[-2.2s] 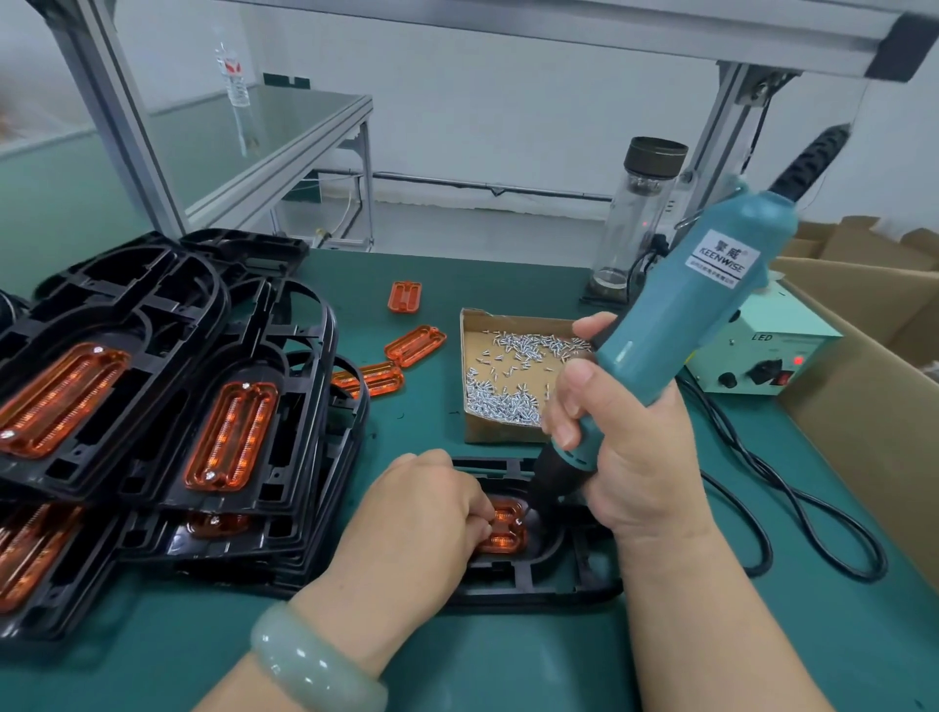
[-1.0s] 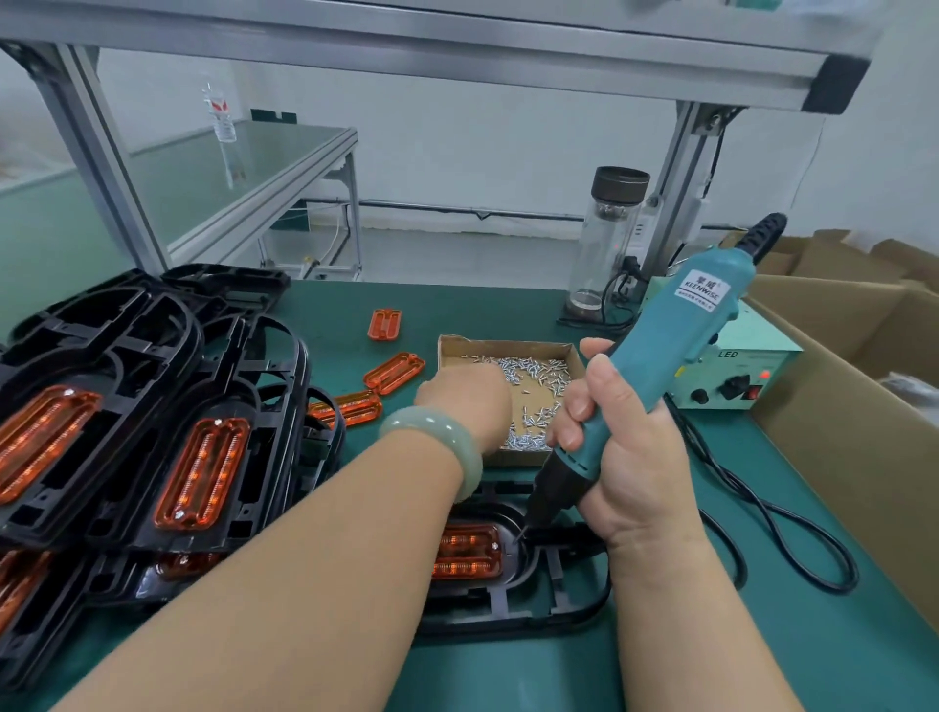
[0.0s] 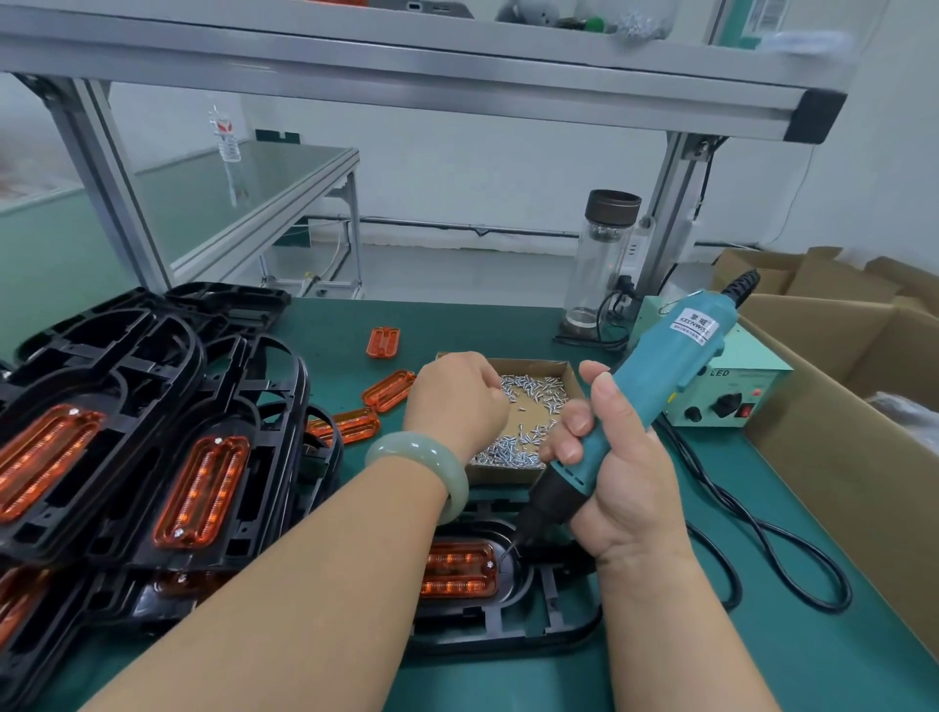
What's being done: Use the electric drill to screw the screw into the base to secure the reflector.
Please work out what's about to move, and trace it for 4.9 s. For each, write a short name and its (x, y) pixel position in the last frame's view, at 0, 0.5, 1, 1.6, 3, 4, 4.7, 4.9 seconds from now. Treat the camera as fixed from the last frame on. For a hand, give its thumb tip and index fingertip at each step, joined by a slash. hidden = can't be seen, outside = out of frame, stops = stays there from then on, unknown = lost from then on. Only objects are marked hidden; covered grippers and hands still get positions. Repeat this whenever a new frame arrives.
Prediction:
teal electric screwdriver: (643, 393) (667, 414) (660, 429) (654, 424) (649, 427) (683, 415) (626, 387) (617, 387)
black plastic base with fitted orange reflector: (458, 577) (458, 577) (458, 577) (458, 577) (458, 577) (501, 582) stops
small silver screw: hidden (449, 456) (475, 484) (473, 488) (472, 492) (487, 499) (459, 551) (459, 553)
left hand: (487, 381)/(502, 386) (454, 466)/(461, 430) (471, 475)/(481, 496) (468, 477)/(470, 512) (472, 497)/(484, 505) (471, 571)/(466, 511) (478, 585)/(468, 524) (478, 584)/(468, 522)
right hand: (598, 378)/(581, 364) (648, 374)/(629, 369) (661, 379)/(640, 392) (647, 376)/(633, 377) (651, 380)/(629, 377) (659, 365)/(651, 373) (560, 382)/(561, 370) (548, 385)/(552, 371)

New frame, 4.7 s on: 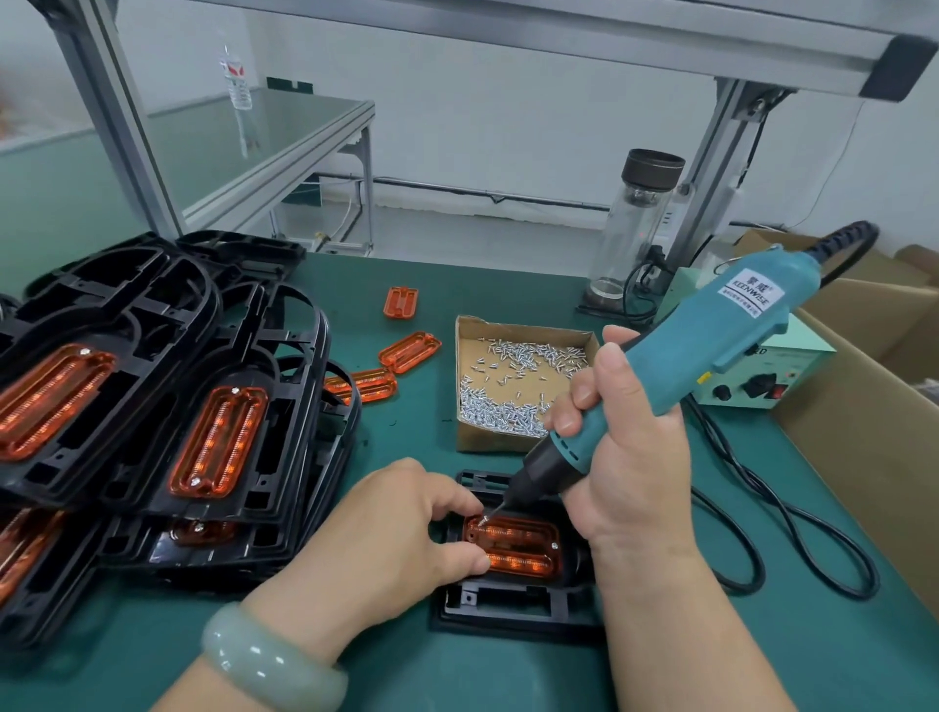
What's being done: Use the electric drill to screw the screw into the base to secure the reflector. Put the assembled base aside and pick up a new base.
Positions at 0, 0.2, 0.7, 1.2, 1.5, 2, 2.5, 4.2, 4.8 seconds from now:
teal electric screwdriver: (675, 357) (665, 356) (647, 352) (611, 336) (595, 340) (614, 344) (683, 337) hidden hidden
left hand: (497, 552)/(488, 491) (498, 551)/(489, 489) (498, 550)/(489, 489) (502, 549)/(474, 526) (500, 552)/(478, 530) (504, 553)/(494, 515) (502, 552)/(492, 494) unknown
right hand: (602, 348)/(603, 336) (588, 351)/(592, 337) (561, 358)/(567, 343) (501, 375)/(508, 350) (487, 391)/(503, 364) (505, 388)/(511, 351) (573, 360)/(558, 316) unknown

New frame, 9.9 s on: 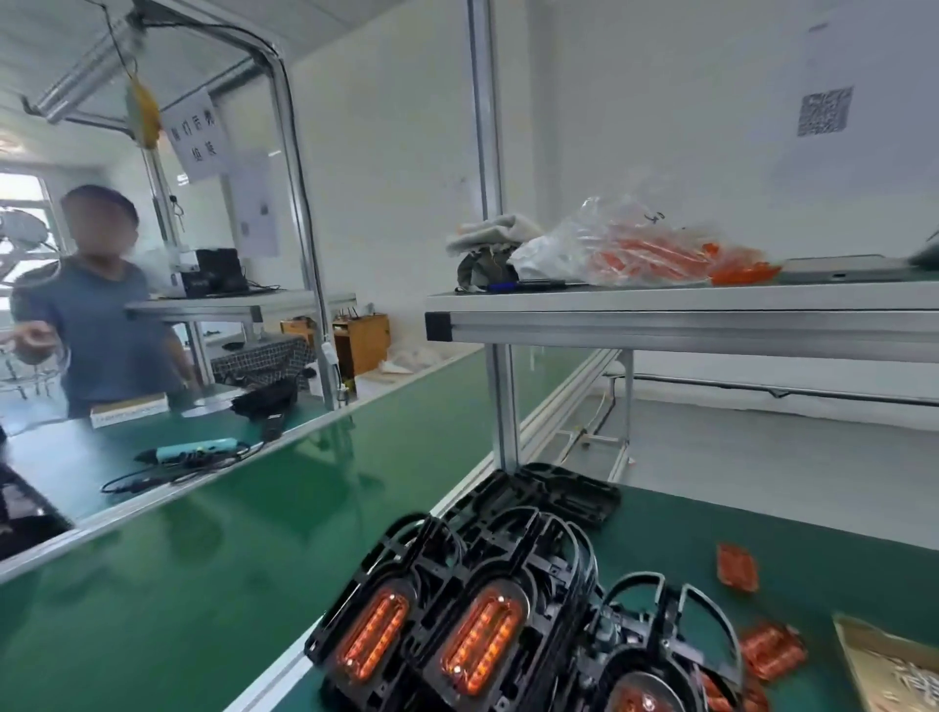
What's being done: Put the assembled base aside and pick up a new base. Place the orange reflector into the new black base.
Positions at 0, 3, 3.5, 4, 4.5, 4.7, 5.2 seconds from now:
orange reflector: (772, 650) hidden outside outside outside outside outside

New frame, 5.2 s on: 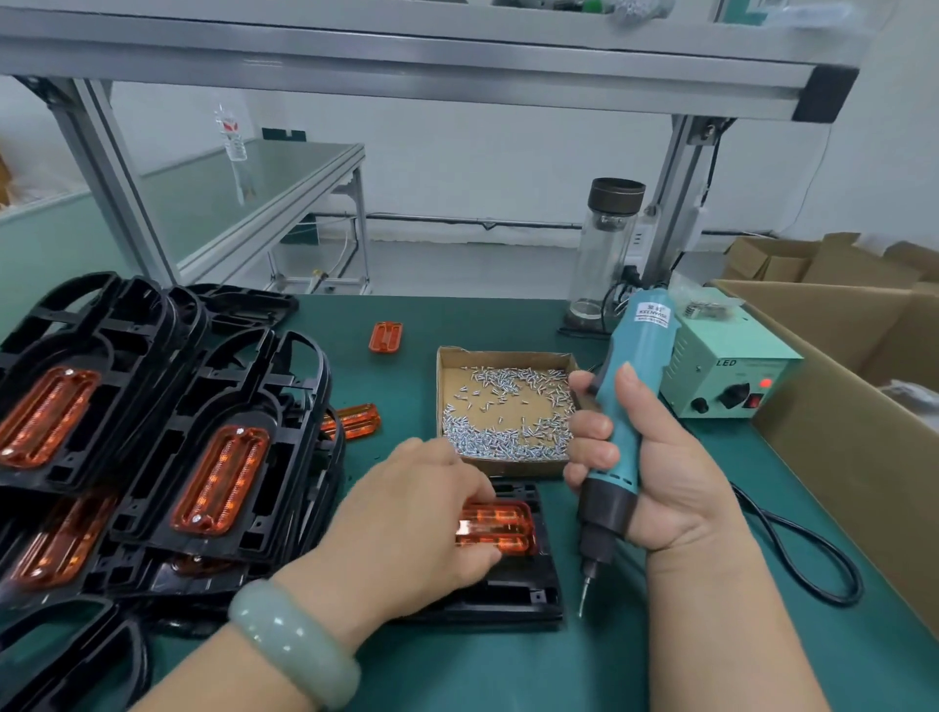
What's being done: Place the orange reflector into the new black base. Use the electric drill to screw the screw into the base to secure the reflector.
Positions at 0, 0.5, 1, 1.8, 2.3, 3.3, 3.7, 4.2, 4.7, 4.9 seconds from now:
teal electric screwdriver: (624, 411) (609, 413) (605, 409) (600, 414) (598, 414) (663, 416) (670, 418) (668, 417) (681, 410) (688, 413)
orange reflector: (487, 529) (495, 548) (509, 564) stops
small silver screw: hidden hidden hidden hidden (494, 398) (457, 459) (473, 473) (480, 473) (486, 475) (492, 469)
left hand: (515, 536)/(507, 475) (507, 532)/(506, 500) (473, 531)/(496, 530) (461, 406)/(467, 408) (483, 404)/(492, 401) (452, 467)/(456, 445) (457, 469)/(472, 457) (470, 465)/(489, 478) (479, 461)/(492, 495) (484, 456)/(497, 494)
right hand: (617, 365)/(573, 375) (598, 371)/(557, 381) (591, 373)/(553, 383) (580, 376)/(548, 385) (579, 374)/(545, 384) (663, 363)/(643, 374) (670, 364)/(652, 387) (669, 365)/(647, 384) (671, 363)/(654, 357) (684, 366)/(665, 365)

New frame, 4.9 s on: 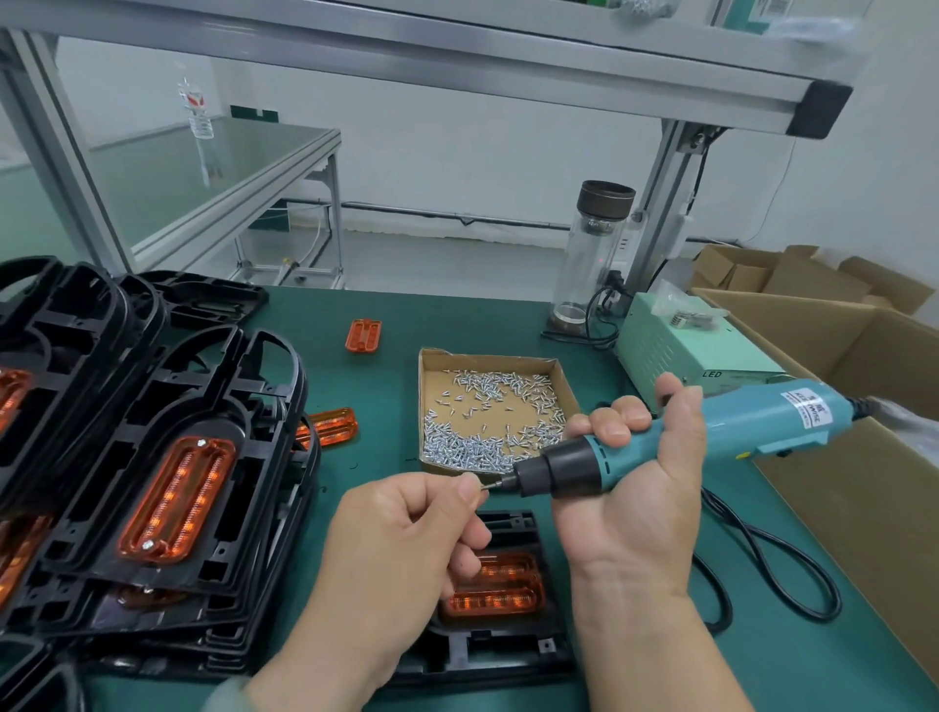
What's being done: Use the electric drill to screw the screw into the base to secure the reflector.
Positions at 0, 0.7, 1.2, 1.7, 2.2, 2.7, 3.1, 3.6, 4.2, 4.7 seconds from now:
teal electric screwdriver: (690, 433) (703, 435) (705, 426) (691, 390) (675, 391) (672, 394) (691, 392) (699, 399) (712, 401) (722, 401)
black plastic base: (467, 599) (467, 599) (467, 599) (439, 602) (441, 601) (440, 606) (434, 607) (434, 607) (440, 602) (458, 656)
orange reflector: (491, 584) (491, 584) (491, 584) (484, 589) (480, 588) (477, 589) (464, 589) (486, 591) (483, 554) hidden
small silver screw: (483, 489) (485, 492) (496, 506) (546, 567) (531, 571) (528, 570) (529, 566) (530, 563) (531, 554) (539, 550)
left hand: (475, 474)/(488, 516) (485, 503)/(492, 487) (492, 522)/(500, 503) (503, 554)/(514, 533) (471, 546)/(490, 542) (454, 550)/(455, 547) (450, 546)/(449, 542) (548, 664)/(525, 555) (502, 520)/(486, 512) (467, 549)/(505, 548)
right hand: (687, 385)/(666, 382) (708, 384)/(684, 377) (702, 374)/(681, 372) (632, 368)/(644, 373) (609, 372)/(622, 375) (608, 370)/(621, 373) (628, 367)/(638, 372) (640, 363)/(649, 371) (656, 361)/(664, 376) (672, 359)/(674, 374)

